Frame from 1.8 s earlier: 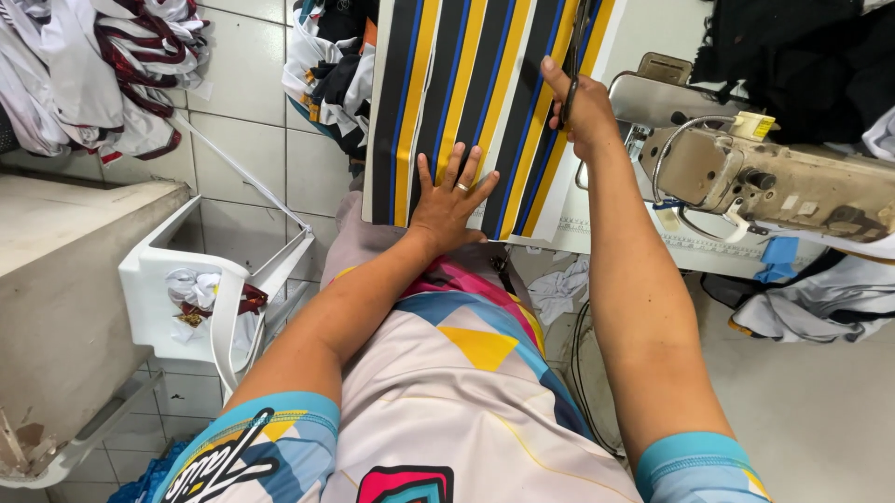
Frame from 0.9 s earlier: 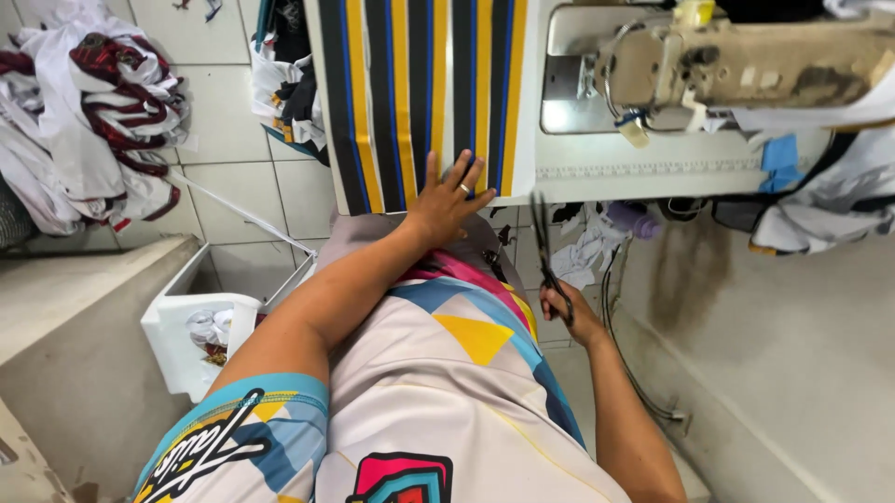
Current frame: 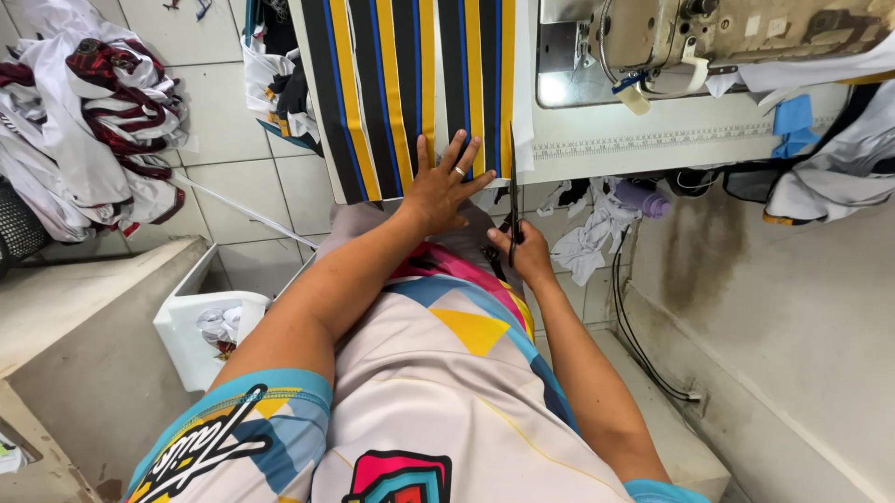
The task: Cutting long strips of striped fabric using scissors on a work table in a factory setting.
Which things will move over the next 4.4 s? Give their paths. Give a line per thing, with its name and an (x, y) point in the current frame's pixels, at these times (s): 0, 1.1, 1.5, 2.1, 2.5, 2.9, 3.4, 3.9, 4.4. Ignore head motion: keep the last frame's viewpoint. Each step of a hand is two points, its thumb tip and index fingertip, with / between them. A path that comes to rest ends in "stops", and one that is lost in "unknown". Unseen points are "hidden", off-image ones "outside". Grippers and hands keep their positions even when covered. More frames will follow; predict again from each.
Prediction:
large black scissors: (513, 210) (517, 154) (518, 120) (517, 75) (519, 48) (517, 19) outside (525, 75) (550, 194)
black, yellow and blue striped fabric sheet: (417, 84) (412, 68) (414, 67) (414, 53) (417, 52) (415, 47) (417, 49) (416, 39) (459, 53)
left hand: (464, 222)/(495, 176) (464, 221)/(492, 176) (461, 222)/(491, 176) (458, 220)/(489, 177) (454, 222)/(487, 180) (455, 222)/(485, 179) (460, 227)/(489, 179) (440, 141)/(418, 77) (498, 150)/(495, 96)
right hand: (487, 233)/(507, 240) (482, 169)/(505, 190) (483, 142)/(509, 165) (480, 100)/(509, 123) (487, 72)/(513, 95) (482, 46)/(510, 70) outside/(503, 25) (515, 98)/(519, 135) (540, 219)/(542, 241)

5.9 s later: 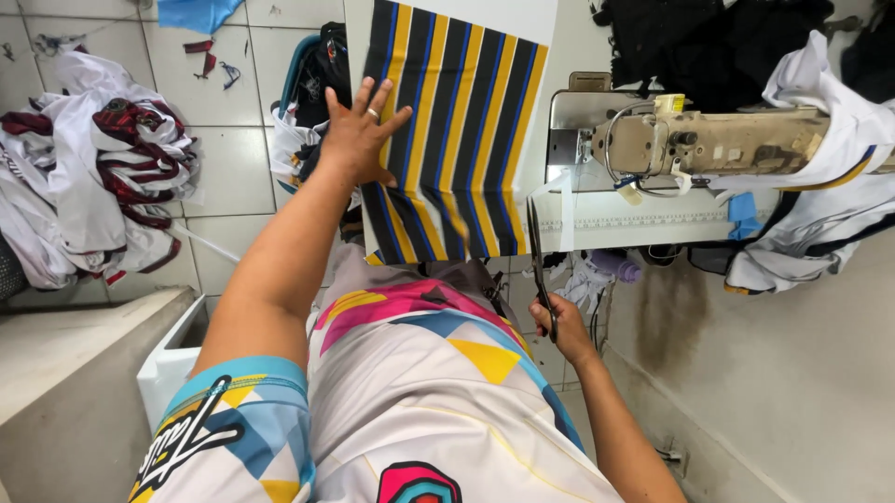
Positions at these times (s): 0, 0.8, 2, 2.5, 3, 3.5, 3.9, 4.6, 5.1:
large black scissors: (538, 272) (557, 197) (584, 60) (565, 55) (517, 44) (489, 37) (467, 32) (524, 16) (668, 72)
black, yellow and blue striped fabric sheet: (454, 133) (439, 123) (432, 118) (426, 116) (428, 120) (431, 118) (427, 121) (433, 121) (459, 128)
white fabric offcut: (489, 17) outside outside outside outside outside outside outside hidden
left hand: (396, 187)/(412, 109) (462, 184)/(439, 111) (463, 179)/(442, 106) (464, 179)/(443, 108) (463, 180)/(441, 107) (470, 183)/(454, 112) (470, 184)/(454, 112) (470, 184)/(453, 112) (508, 149)/(486, 76)
right hand: (530, 306)/(533, 312) (550, 218)/(575, 236) (595, 85)/(615, 72) (577, 85)/(600, 72) (527, 86)/(548, 66) (505, 78)/(524, 59) (489, 71)/(508, 51) (560, 32)/(581, 21) (683, 140)/(716, 140)

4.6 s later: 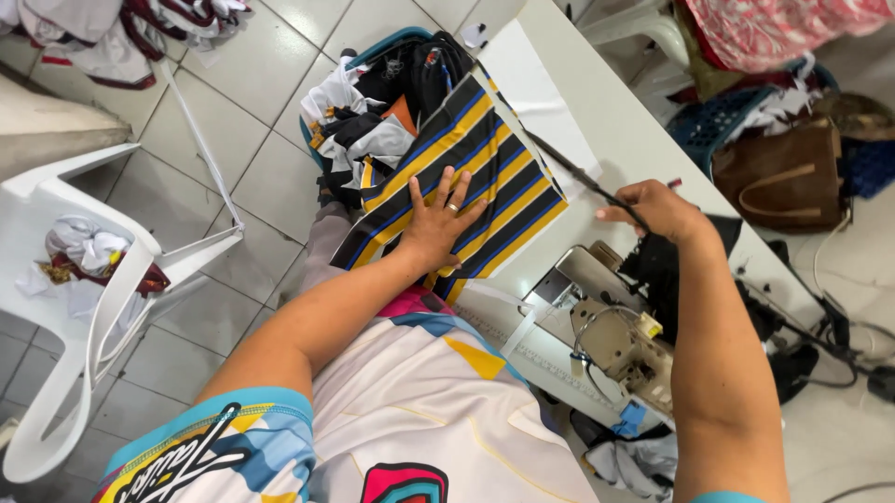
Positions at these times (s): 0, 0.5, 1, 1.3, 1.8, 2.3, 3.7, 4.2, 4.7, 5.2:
large black scissors: (587, 182) (655, 325) (502, 405) (494, 349) (480, 386) (479, 394) (406, 262) (405, 253) (426, 224) (444, 193)
black, yellow and blue striped fabric sheet: (461, 184) (477, 206) (499, 206) (514, 206) (512, 201) (503, 210) (493, 209) (494, 207) (498, 197) (505, 193)
left hand: (455, 264)/(484, 202) (503, 260)/(528, 195) unknown
right hand: (603, 215)/(622, 219) (632, 383)/(652, 397) (485, 447)/(490, 459) (472, 372)/(475, 388) (459, 411)/(467, 430) (464, 428)/(473, 447) (387, 274)/(379, 295) (380, 262)/(378, 289) (398, 231)/(397, 259) (418, 194)/(416, 224)

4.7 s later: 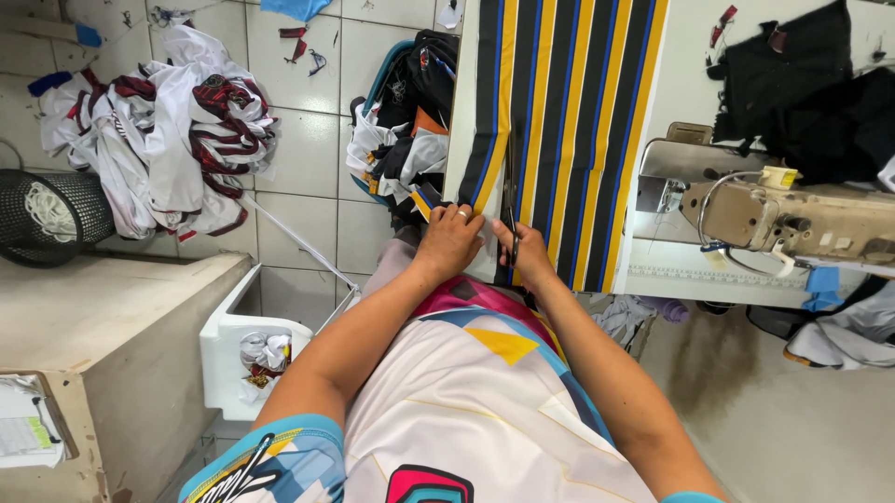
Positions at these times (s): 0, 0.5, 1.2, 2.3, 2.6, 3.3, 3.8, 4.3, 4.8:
large black scissors: (510, 200) (512, 164) (516, 113) (564, 136) (556, 267) (541, 224) (551, 176) (551, 153) (559, 106)
left hand: (480, 242)/(479, 223) (482, 242)/(484, 216) (485, 242)/(487, 214) (492, 230)/(488, 195) (507, 228)/(487, 182) (504, 234)/(490, 181) stops
right hand: (490, 219)/(501, 243) (490, 178)/(502, 204) (492, 138)/(509, 165) (554, 170)/(557, 198) (556, 295)/(560, 312) (520, 238)/(534, 260) (529, 195)/(540, 220) (526, 179)/(543, 200) (529, 129)/(544, 157)

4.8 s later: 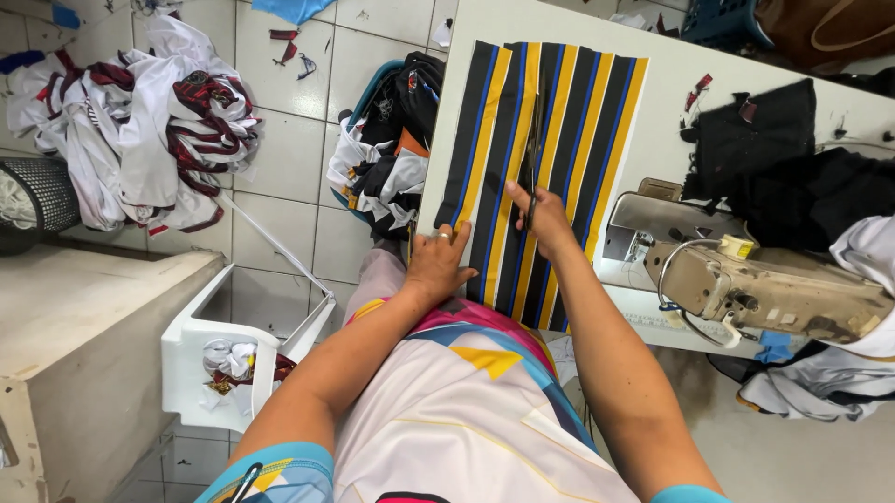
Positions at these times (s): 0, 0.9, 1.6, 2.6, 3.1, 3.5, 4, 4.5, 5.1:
large black scissors: (536, 161) (531, 141) (557, 173) (563, 347) (574, 371) (555, 320) (544, 282) (547, 264) (558, 226)
black, yellow and blue striped fabric sheet: (557, 182) (557, 182) (557, 182) (570, 192) stops
bunch of narrow striped fabric strips: (473, 137) (473, 137) (468, 160) (453, 238) (456, 216) (459, 241) (452, 240) (451, 239) (449, 233)
left hand: (472, 275)/(468, 221) (471, 274)/(467, 221) (489, 265)/(455, 208) (526, 254)/(525, 235) (535, 217)/(544, 193) (516, 286)/(519, 241) (511, 287)/(516, 240) stops
right hand: (504, 181)/(519, 207) (504, 158)/(519, 185) (542, 198)/(544, 224) (559, 375)/(565, 399) (569, 398)/(576, 417) (548, 340)/(552, 359) (525, 296)/(531, 318) (524, 280)/(535, 303) (533, 238)/(542, 264)

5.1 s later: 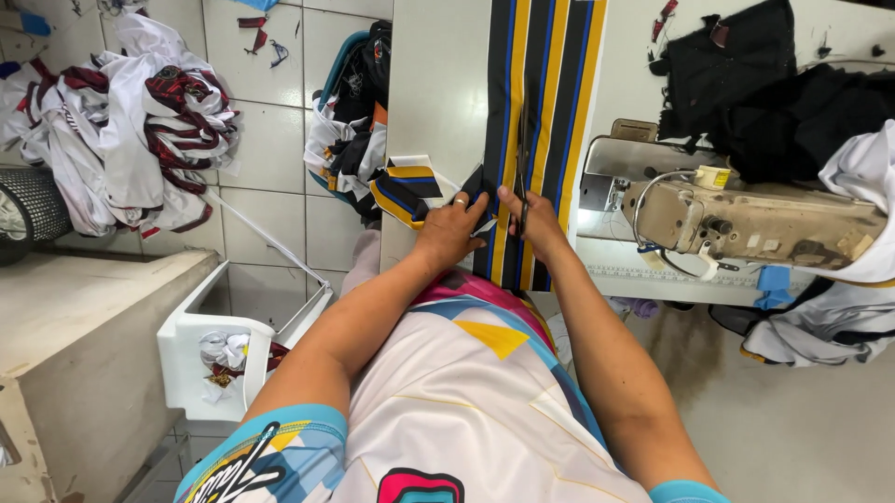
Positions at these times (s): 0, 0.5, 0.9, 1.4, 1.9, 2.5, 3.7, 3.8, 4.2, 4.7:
large black scissors: (523, 170) (528, 135) (532, 113) (530, 87) (566, 117) (546, 272) (551, 198) (549, 193) (558, 165) (560, 132)
left hand: (483, 244)/(485, 194) (479, 243)/(484, 195) (479, 243)/(484, 194) (479, 242)/(484, 194) (483, 241)/(484, 196) (513, 237)/(514, 181) (509, 238)/(517, 183) stops
right hand: (497, 186)/(511, 213) (504, 145)/(517, 177) (504, 130)/(520, 159) (502, 106)/(520, 136) (542, 138)/(548, 171) (536, 297)/(540, 317) (523, 216)/(537, 238) (522, 215)/(536, 237) (525, 187)/(540, 209) (532, 147)/(546, 175)

